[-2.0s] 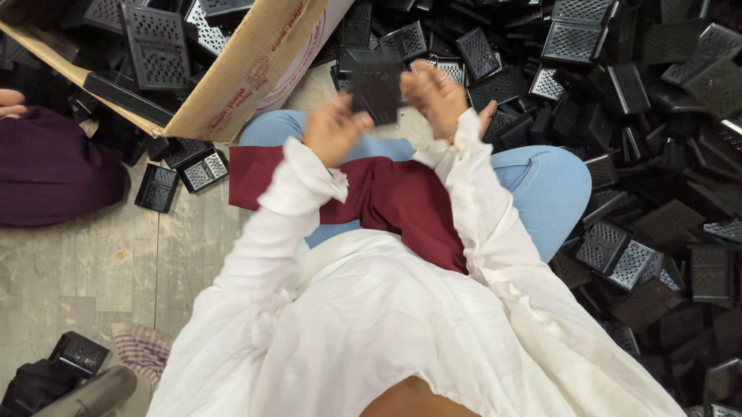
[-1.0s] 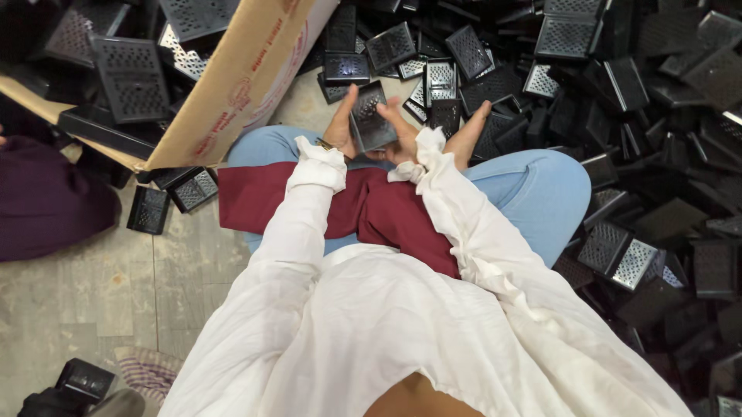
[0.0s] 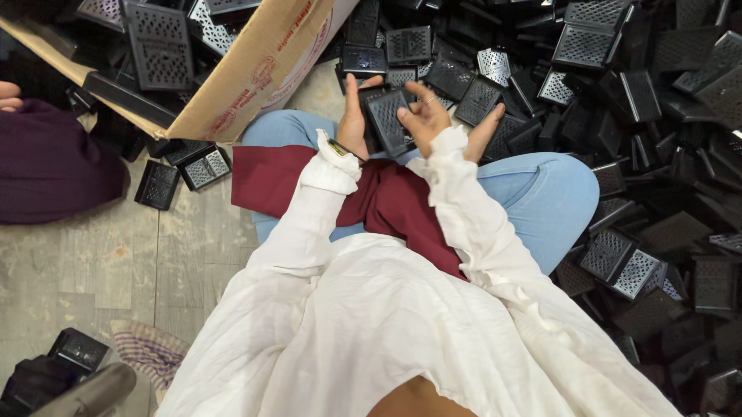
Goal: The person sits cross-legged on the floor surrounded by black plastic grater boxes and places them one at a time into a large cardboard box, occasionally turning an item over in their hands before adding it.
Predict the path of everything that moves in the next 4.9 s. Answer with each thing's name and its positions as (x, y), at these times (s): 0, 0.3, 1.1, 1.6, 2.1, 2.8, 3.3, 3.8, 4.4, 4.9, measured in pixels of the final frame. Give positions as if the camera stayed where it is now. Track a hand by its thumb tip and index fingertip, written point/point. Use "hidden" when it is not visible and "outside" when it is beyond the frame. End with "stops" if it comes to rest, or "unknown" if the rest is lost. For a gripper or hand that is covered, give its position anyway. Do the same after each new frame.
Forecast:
black perforated plastic box: (401, 80) (401, 80) (401, 80) (401, 80) (399, 91) (368, 108) (379, 111) (382, 110) (377, 107) (386, 108)
left hand: (347, 80)/(379, 79) (343, 81)/(377, 78) (376, 94)/(380, 75) (366, 98)/(362, 87) outside (354, 81)/(369, 88) (353, 77)/(375, 77) (357, 86)/(379, 80) (358, 77)/(374, 66) (375, 91)/(381, 89)
right hand: (402, 112)/(406, 95) (383, 127)/(400, 101) (387, 124)/(392, 100) (399, 133)/(395, 122) (400, 113)/(400, 107) (426, 114)/(425, 80) (382, 120)/(390, 94) (382, 129)/(389, 103) (404, 120)/(391, 114) (412, 122)/(410, 108)

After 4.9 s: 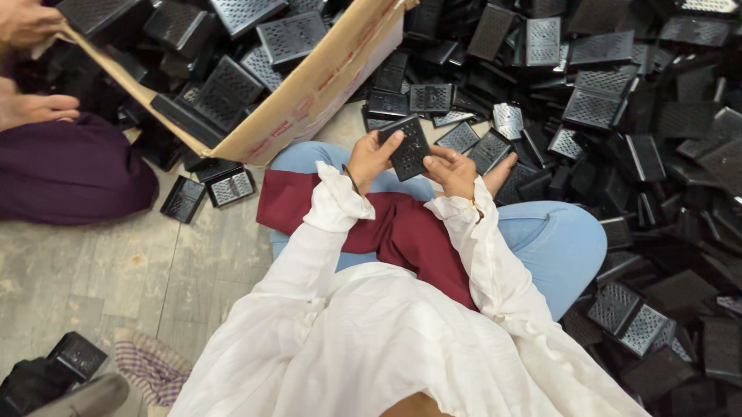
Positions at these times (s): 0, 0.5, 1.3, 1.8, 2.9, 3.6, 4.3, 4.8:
black perforated plastic box: hidden (391, 149) (383, 158) (390, 157) (401, 150) (405, 153) (238, 18) (232, 26)
black perforated box half: (430, 97) (430, 97) (418, 101) (403, 133) hidden hidden hidden hidden
black perforated plastic box: hidden hidden hidden hidden (486, 152) (486, 152) (469, 158) (395, 156)
left hand: (397, 132)/(402, 130) outside (376, 122)/(385, 128) (374, 120)/(397, 130) (382, 113)/(384, 136) (394, 115)/(388, 127) (251, 27)/outside (384, 121)/(398, 134)
right hand: (428, 162)/(427, 150) (391, 158)/(396, 149) (428, 93)/(424, 75) (401, 146)/(409, 126) (415, 160)/(413, 148) (423, 157)/(418, 149) (487, 138)/(486, 130) (426, 141)/(445, 124)

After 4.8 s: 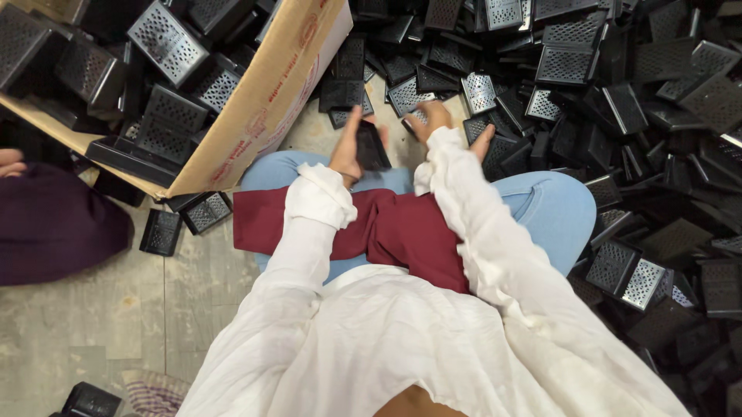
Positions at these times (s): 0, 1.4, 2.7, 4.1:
black perforated plastic box: (371, 146) (378, 141) (139, 9) hidden
left hand: (354, 111)/(371, 121) (336, 107)/(371, 92) (179, 14)/outside (382, 121)/(390, 122)
right hand: (401, 123)/(418, 102) (382, 167)/(387, 140) (438, 79)/(442, 66) (408, 130)/(407, 114)

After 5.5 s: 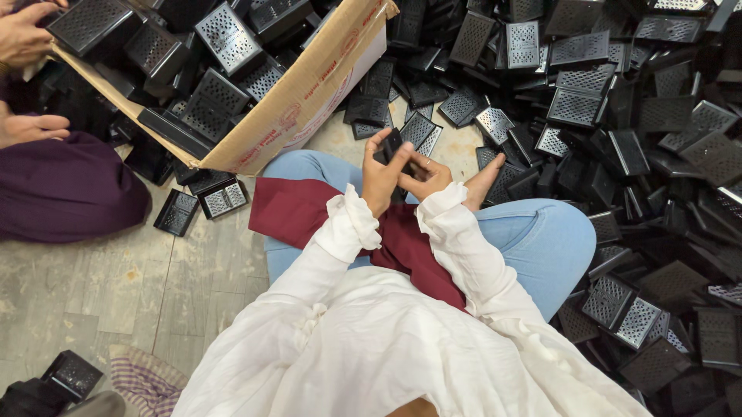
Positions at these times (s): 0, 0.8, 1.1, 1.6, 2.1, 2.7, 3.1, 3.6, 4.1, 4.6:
black perforated plastic box: (394, 154) (391, 157) (384, 155) (408, 131) (403, 165) (237, 59) (230, 55) stops
black perforated plastic box: hidden hidden hidden (367, 111) (367, 111) (360, 113) (380, 142) (366, 156) (399, 157) (391, 147)
left hand: (403, 145)/(390, 132) (391, 138)/(393, 130) (371, 122)/(387, 120) (405, 152)/(403, 142) (398, 180)/(395, 172) (280, 77)/(265, 59) (362, 131)/(383, 134) (349, 125)/(361, 133) (400, 139)/(411, 143) (365, 110)/(389, 109)
right hand: (396, 176)/(403, 150) (392, 184)/(398, 158) (408, 172)/(401, 155) (426, 159)/(424, 148) (436, 133)/(427, 129) (366, 130)/(369, 99) (380, 157)/(384, 138) (407, 159)/(408, 132) (395, 184)/(402, 150) (396, 169)/(404, 144)

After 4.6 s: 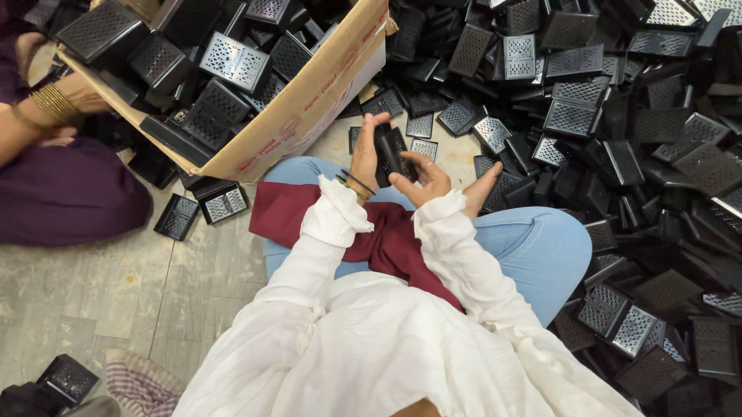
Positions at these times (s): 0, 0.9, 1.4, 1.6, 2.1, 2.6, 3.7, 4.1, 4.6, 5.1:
black perforated plastic box: (391, 154) (384, 161) (403, 155) (408, 172) (215, 12) (229, 35) stops
black perforated plastic box: (369, 139) (369, 139) (369, 139) (369, 139) (369, 139) (369, 139) (364, 143) (384, 162) (381, 152) (387, 144)
black perforated box half: (423, 151) (423, 151) (419, 152) (417, 152) (414, 153) (426, 159) (428, 182) (428, 171) (428, 146) (397, 148)
left hand: (365, 118)/(389, 117) (383, 139)/(382, 125) (398, 171)/(396, 151) (404, 185)/(405, 164) (223, 14)/outside (395, 156)/(389, 143) (398, 158)/(389, 120) (398, 179)/(391, 149) (349, 117)/(382, 120) (356, 105)/(390, 104)
right hand: (395, 176)/(404, 152) (405, 175)/(404, 153) (424, 156)/(418, 147) (426, 149)/(420, 143) (396, 170)/(416, 138) (422, 177)/(431, 166) (420, 199)/(437, 180) (420, 191)/(436, 176) (428, 160)/(439, 141) (385, 158)/(396, 133)

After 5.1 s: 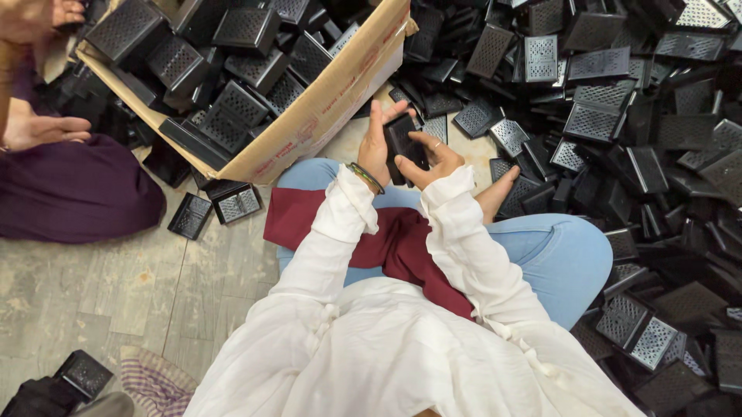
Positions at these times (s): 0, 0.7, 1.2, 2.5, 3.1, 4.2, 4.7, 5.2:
black perforated plastic box: (402, 147) (403, 149) (420, 164) (261, 34) (261, 34) (261, 34) (261, 34) hidden
black perforated plastic box: (435, 130) (435, 130) (435, 130) (439, 130) (430, 156) (405, 159) (402, 148) (193, 20)
black perforated box half: (399, 109) (399, 109) (399, 109) (381, 154) (409, 186) hidden hidden hidden
left hand: (371, 105)/(405, 104) (388, 119)/(405, 110) (418, 177)/(418, 158) (369, 125)/(363, 120) (424, 143)/(424, 151) (405, 142)/(406, 122) (403, 134)/(409, 122) (215, 28)/outside
right hand: (400, 161)/(411, 135) (424, 167)/(414, 159) (440, 146)/(432, 140) (424, 152)/(431, 150) (446, 160)/(447, 151) (401, 188)/(411, 160) (427, 167)/(417, 157) (458, 144)/(468, 122)

